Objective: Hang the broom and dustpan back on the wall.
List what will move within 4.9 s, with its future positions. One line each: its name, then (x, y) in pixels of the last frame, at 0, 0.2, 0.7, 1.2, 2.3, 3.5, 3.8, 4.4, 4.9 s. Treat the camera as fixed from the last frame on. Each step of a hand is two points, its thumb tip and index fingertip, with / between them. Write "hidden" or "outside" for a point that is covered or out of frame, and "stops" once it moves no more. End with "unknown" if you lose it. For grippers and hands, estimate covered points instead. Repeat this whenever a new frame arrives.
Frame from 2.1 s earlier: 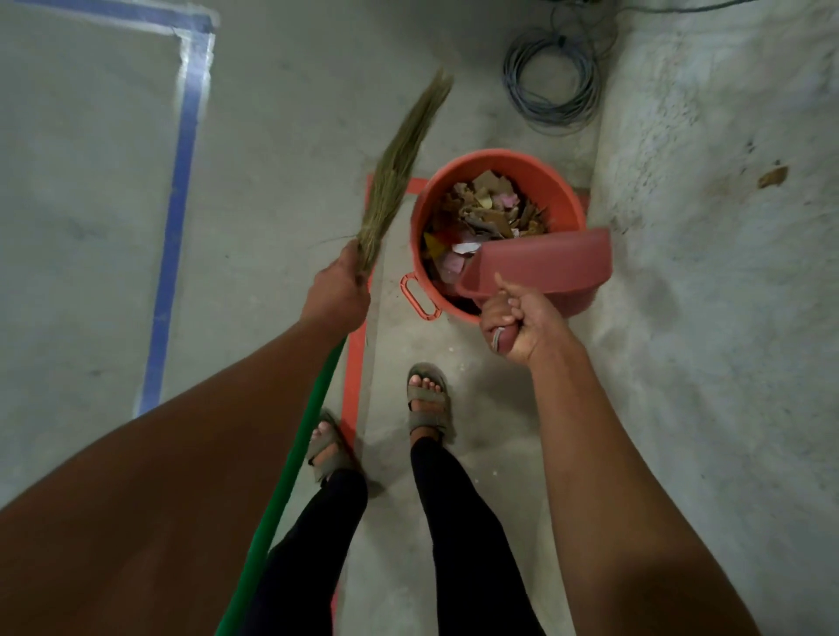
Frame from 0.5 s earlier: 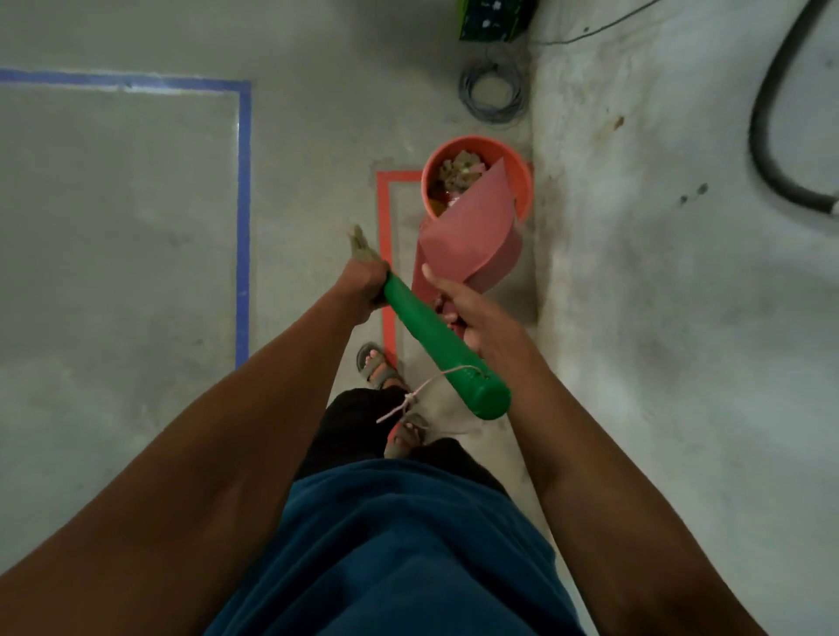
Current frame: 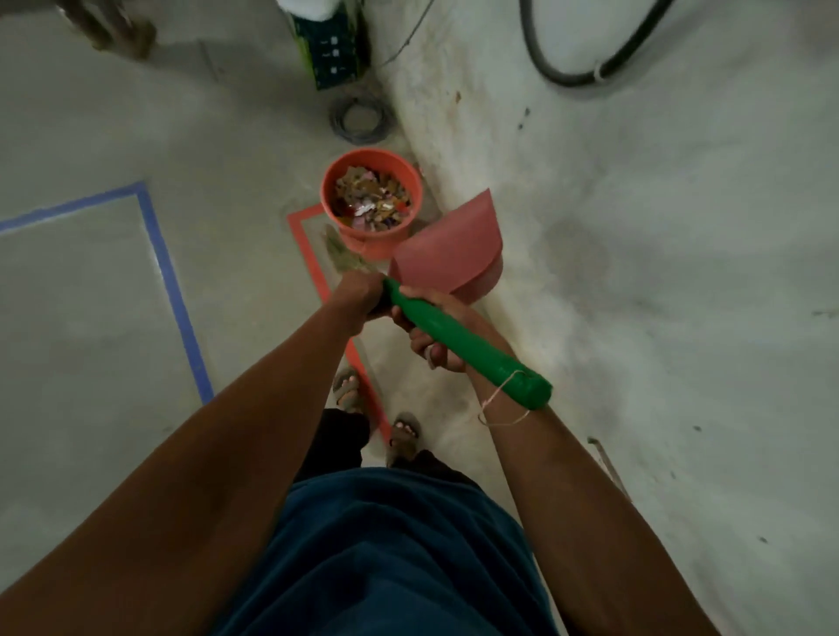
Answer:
grass broom with green handle: (419, 312) (458, 337) (492, 423) (555, 588) outside outside outside outside hidden
red plastic dustpan: (450, 256) (505, 294) (565, 451) outside outside outside outside hidden hidden
left hand: (379, 287)/(388, 290) (428, 308)/(435, 314) (505, 373)/(474, 404) outside unknown
right hand: (398, 294)/(395, 317) (444, 319)/(433, 330) (488, 395)/(473, 404) (543, 515)/(529, 516) outside unknown

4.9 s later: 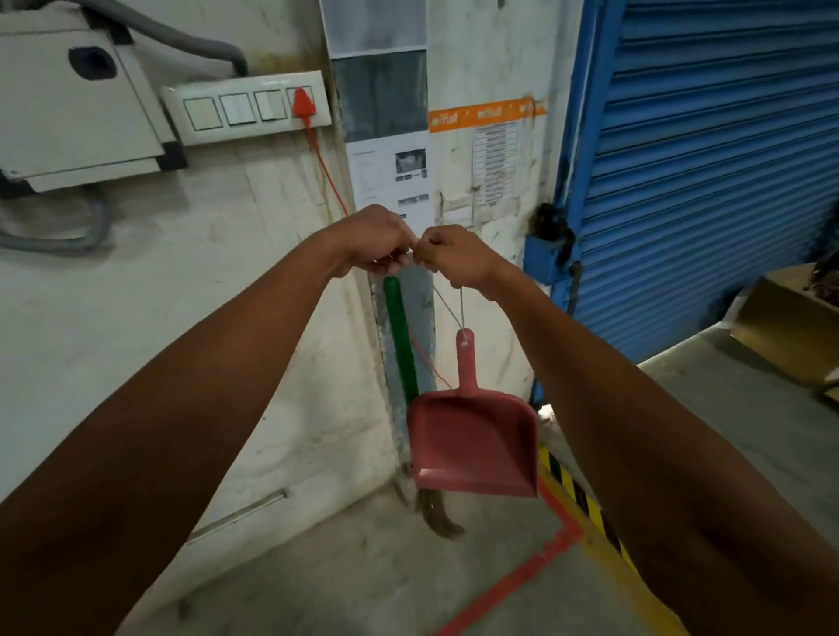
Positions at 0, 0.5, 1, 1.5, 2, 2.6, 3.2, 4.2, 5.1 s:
grass broom with green handle: (408, 380) (496, 286) (533, 208) (557, 139) (550, 111) (524, 77) (523, 87) (580, 16) (580, 16)
red plastic dustpan: (472, 433) (537, 344) (549, 231) (577, 170) (573, 135) (555, 104) (555, 113) (589, 127) (547, 104)
left hand: (404, 248)/(415, 254) (485, 177)/(492, 180) (519, 85)/(527, 96) (529, 13)/(543, 5) outside outside outside (575, 37)/(573, 39) outside/(540, 8)
right hand: (420, 246)/(420, 263) (496, 178)/(494, 192) (529, 100)/(532, 104) (539, 21)/(540, 20) outside outside outside outside outside

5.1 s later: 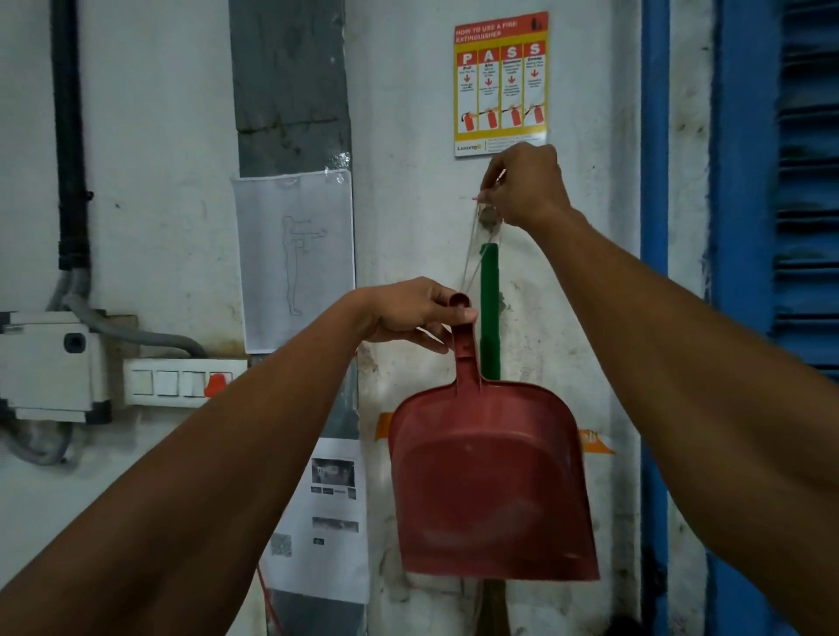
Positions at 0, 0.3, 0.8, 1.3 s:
red plastic dustpan: (488, 466) (455, 430) (464, 445) (478, 443)
left hand: (472, 316)/(473, 326) (466, 295)/(459, 302) (476, 321)/(472, 326) (471, 338)/(462, 330)
right hand: (481, 198)/(487, 187) (481, 190)/(485, 183) (498, 205)/(496, 203) (499, 269)/(494, 251)

